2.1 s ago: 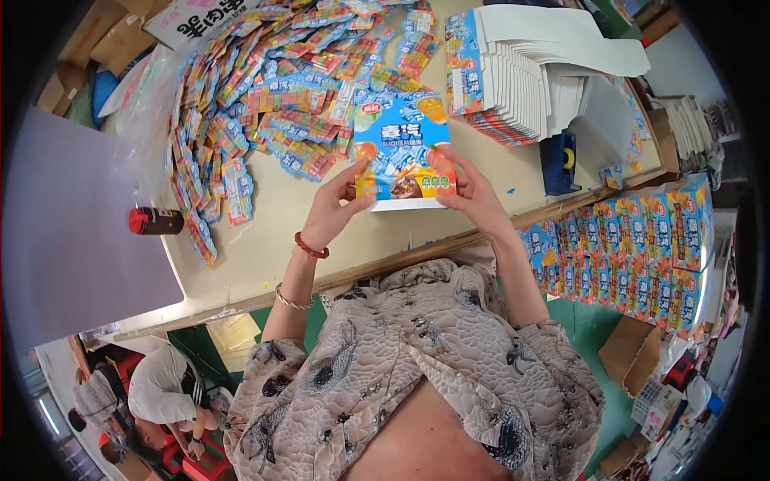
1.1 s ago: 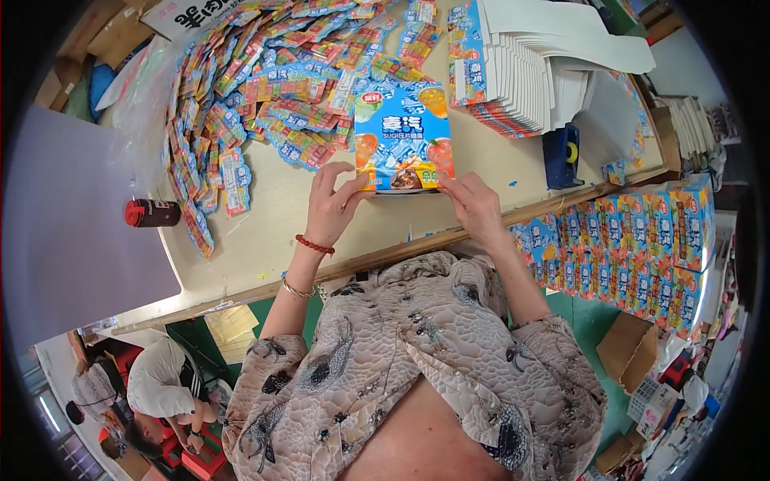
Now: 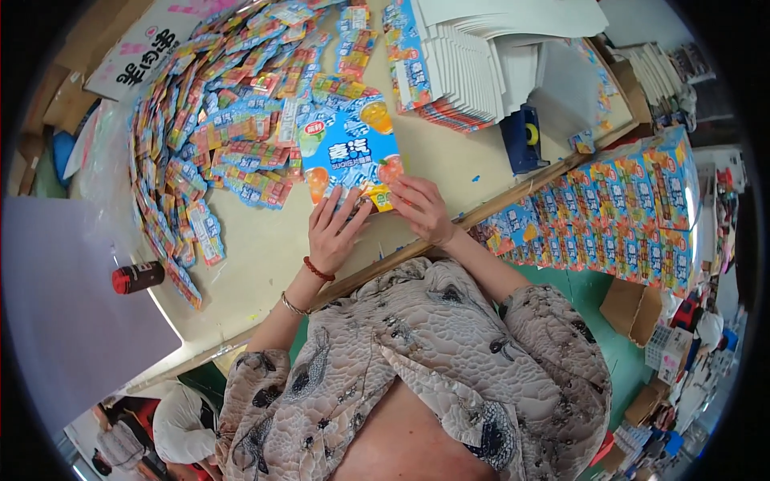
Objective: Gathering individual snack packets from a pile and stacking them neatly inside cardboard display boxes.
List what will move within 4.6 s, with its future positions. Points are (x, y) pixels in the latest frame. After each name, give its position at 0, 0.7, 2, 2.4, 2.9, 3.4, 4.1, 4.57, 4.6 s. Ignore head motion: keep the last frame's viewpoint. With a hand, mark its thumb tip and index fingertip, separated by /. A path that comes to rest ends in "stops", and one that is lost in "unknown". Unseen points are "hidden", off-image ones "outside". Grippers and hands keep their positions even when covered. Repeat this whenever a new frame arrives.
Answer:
closed blue candy display box: (350, 154) (364, 153) (370, 153) (370, 155) (366, 153) (364, 159) (521, 250) (518, 216) (518, 216)
left hand: (355, 220)/(370, 203) (364, 212)/(380, 197) (379, 215)/(397, 190) (399, 209)/(399, 191) (386, 208)/(392, 192) (359, 210)/(330, 182) (437, 245)/(459, 217) (392, 242)/(406, 218) (393, 242)/(408, 217)
right hand: (403, 210)/(391, 196) (537, 149)/(536, 152) (403, 206)/(401, 216) (405, 210)/(396, 209) (449, 183)/(444, 176) (391, 160)/(397, 124) (530, 274)/(538, 266) (521, 233)/(532, 238) (519, 233)/(531, 237)

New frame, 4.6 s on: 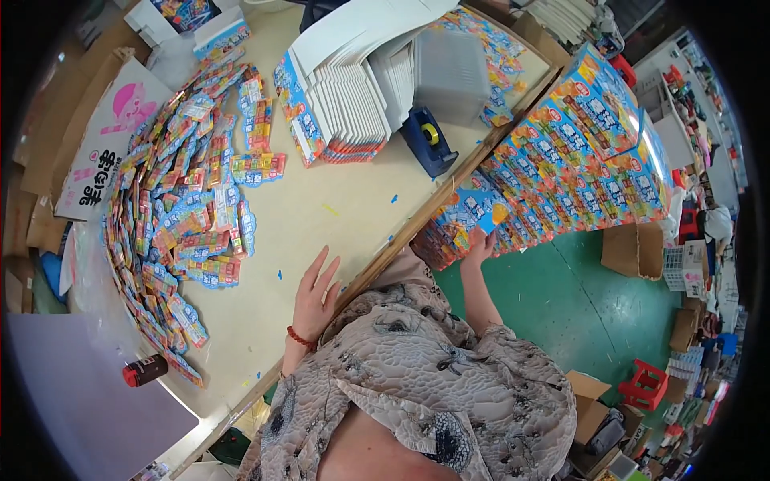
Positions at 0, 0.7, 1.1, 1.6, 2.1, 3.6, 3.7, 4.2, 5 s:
white-lined folding display box: (298, 108) (298, 108) (276, 121) (224, 227) (294, 222) (291, 222) (295, 220) (275, 208) (273, 208)
left hand: (338, 284)/(340, 259) (333, 278)/(332, 254) (290, 279)/(261, 260) (235, 236)/(240, 228) (265, 273)/(253, 258) (329, 277)/(323, 263) (325, 276)/(320, 264) (306, 269)/(305, 248) (279, 276)/(269, 245)
right hand: (478, 229)/(494, 228) (353, 131)/(359, 119) (297, 163)/(292, 149) (291, 251)/(278, 226) (346, 161)/(339, 147) (321, 219)/(310, 213) (341, 193)/(330, 187) (462, 93)/(464, 90) (482, 40)/(481, 38)

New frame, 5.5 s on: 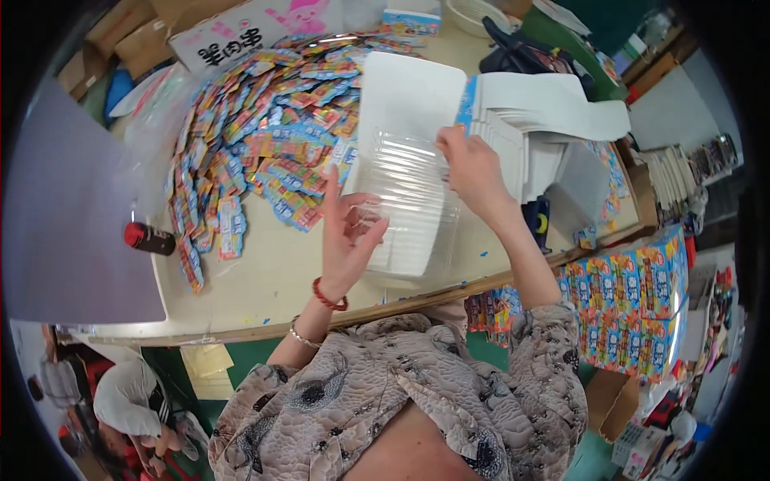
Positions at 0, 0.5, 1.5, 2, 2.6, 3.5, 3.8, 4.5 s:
white-lined folding display box: (403, 198) (399, 200) (416, 142) (421, 146) stops
clear ribbed plastic tray: (407, 198) (398, 219) (417, 163) hidden hidden (395, 164) stops
left hand: (388, 233)/(336, 171) (393, 255)/(385, 226) (243, 247)/(224, 234) (187, 142)/(180, 143) (209, 140)/(201, 133) (318, 225)/(301, 204) (251, 259)/(230, 251) (272, 225)/(231, 207)
right hand: (448, 150)/(444, 143) (407, 178)/(405, 171) (452, 144)/(463, 119) (235, 120)/(248, 128) (215, 139)/(240, 120) (352, 213)/(359, 194) (345, 224)/(342, 195) (326, 186)/(321, 176)

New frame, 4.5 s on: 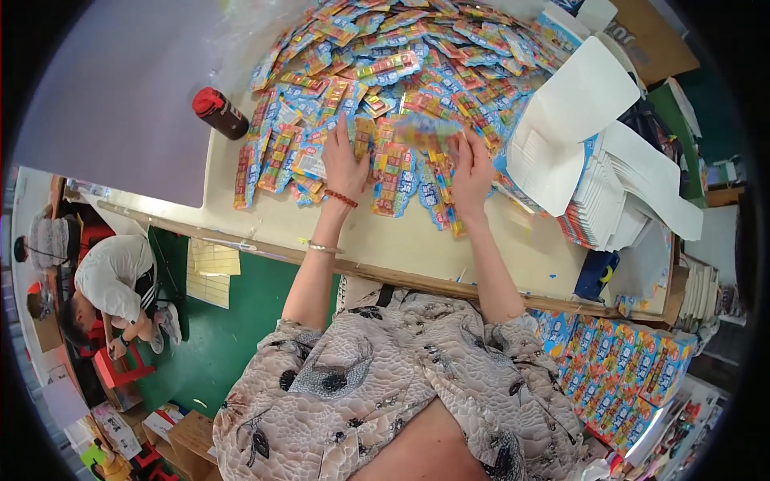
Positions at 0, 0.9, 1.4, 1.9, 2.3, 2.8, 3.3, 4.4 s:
stack of colorful snack packets: hidden (390, 215) (395, 219) (392, 216) (389, 226) (387, 230) (388, 238) (397, 239)
left hand: (372, 154)/(338, 116) (362, 235)/(380, 205) (375, 231)/(369, 189) (372, 232)/(377, 196) (370, 243)/(369, 207) (374, 255)/(345, 181) (376, 255)/(363, 197) (383, 252)/(377, 201)
right hand: (458, 145)/(456, 133) (395, 174)/(412, 161) (400, 174)/(400, 163) (416, 181)/(425, 147) (412, 204)/(426, 165) (407, 235)/(397, 202) (414, 235)/(406, 223) (424, 231)/(423, 230)

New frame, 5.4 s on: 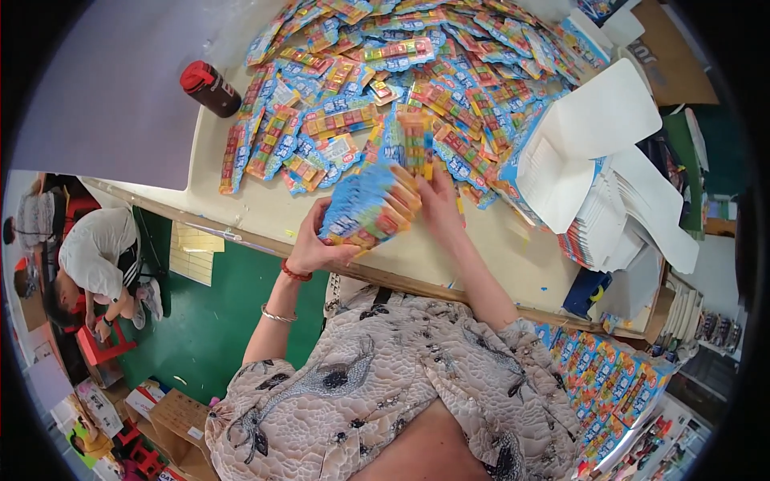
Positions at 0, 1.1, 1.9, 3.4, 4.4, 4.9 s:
stack of colorful snack packets: (368, 208) (393, 242) (397, 237) (394, 240) (408, 243) (409, 247)
colorful snack packet: (407, 142) (419, 198) stops
left hand: (356, 250)/(341, 199) (377, 258)/(379, 219) (370, 253)/(388, 201) (374, 264)/(378, 209) (382, 269)/(394, 196) (378, 271)/(388, 198)
right hand: (413, 178)/(408, 164) (440, 163)/(455, 139) (423, 210)/(420, 209) (433, 170)/(442, 151) (434, 229)/(430, 214) (445, 256)/(448, 218)

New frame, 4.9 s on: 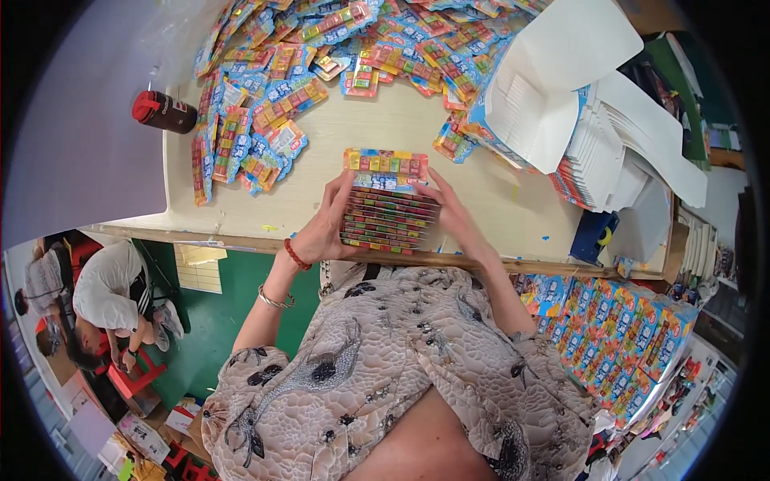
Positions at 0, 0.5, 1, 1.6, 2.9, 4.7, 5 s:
stack of colorful snack packets: (389, 218) (391, 208) (389, 212) (392, 210) (390, 211) (545, 111) (523, 125)
left hand: (363, 247)/(356, 170) (374, 242)/(340, 160) (370, 245)/(341, 161) (373, 246)/(338, 162) (369, 243)/(342, 166) (511, 126)/(543, 72) (488, 137)/(522, 91)
right hand: (429, 221)/(428, 179) (410, 244)/(427, 167) (410, 254)/(431, 172) (420, 232)/(447, 172) (433, 209)/(438, 179) (543, 159)/(578, 109) (529, 168)/(559, 121)

